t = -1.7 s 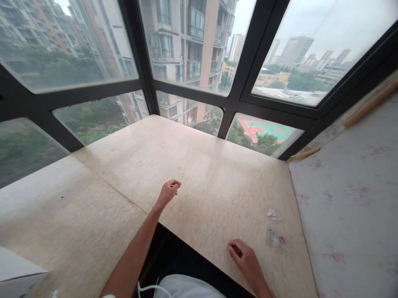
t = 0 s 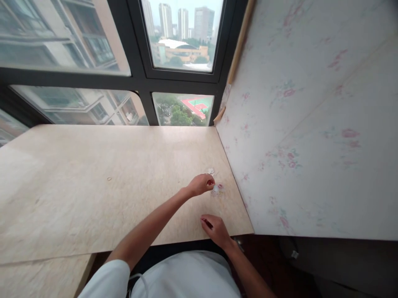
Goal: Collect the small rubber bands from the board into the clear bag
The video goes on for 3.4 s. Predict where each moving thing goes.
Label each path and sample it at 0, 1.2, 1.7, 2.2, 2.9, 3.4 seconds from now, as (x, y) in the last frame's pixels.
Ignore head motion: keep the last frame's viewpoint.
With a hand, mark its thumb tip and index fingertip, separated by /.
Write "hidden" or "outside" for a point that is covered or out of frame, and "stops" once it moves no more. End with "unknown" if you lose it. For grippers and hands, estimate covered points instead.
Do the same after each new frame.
small rubber band: (109, 179) (109, 179) (109, 179) (109, 181) (118, 181) (180, 177)
left hand: (212, 185)/(213, 186) (174, 209)/(175, 212) (133, 221)/(138, 221) stops
right hand: (203, 221)/(199, 221) (192, 217)/(190, 219) (117, 190)/(115, 184) (103, 183)/(108, 180) (114, 183)/(116, 183) (176, 178)/(178, 182)

